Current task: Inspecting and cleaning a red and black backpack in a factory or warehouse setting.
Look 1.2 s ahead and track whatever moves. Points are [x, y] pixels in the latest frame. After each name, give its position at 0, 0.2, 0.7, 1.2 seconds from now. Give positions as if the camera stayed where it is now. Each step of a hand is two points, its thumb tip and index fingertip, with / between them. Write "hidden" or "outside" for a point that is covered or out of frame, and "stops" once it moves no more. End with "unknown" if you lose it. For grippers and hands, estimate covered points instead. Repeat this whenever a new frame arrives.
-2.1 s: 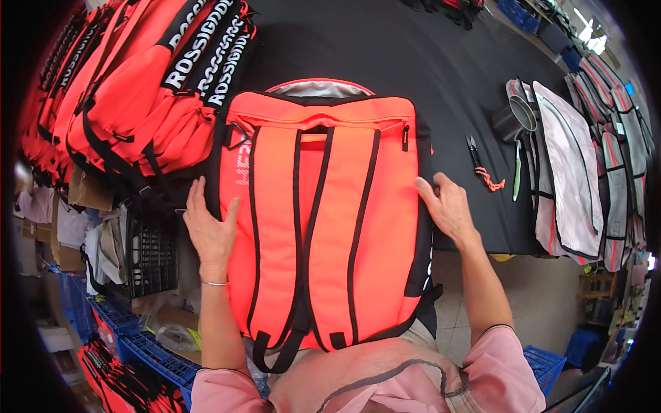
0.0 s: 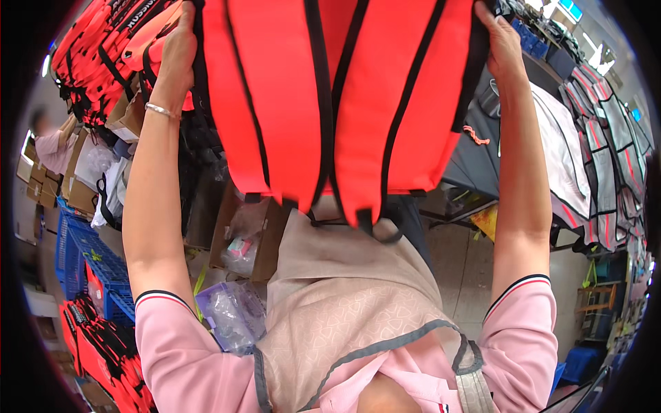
red and black backpack: [333, 62] [332, 80] [333, 122] [336, 136]
left hand: [171, 14]/[190, 21] [178, 17]/[200, 21] [207, 92]/[222, 97] [322, 223]/[309, 192]
right hand: [476, 2]/[471, 9] [479, 6]/[469, 7] [454, 67]/[446, 62] [435, 67]/[429, 60]

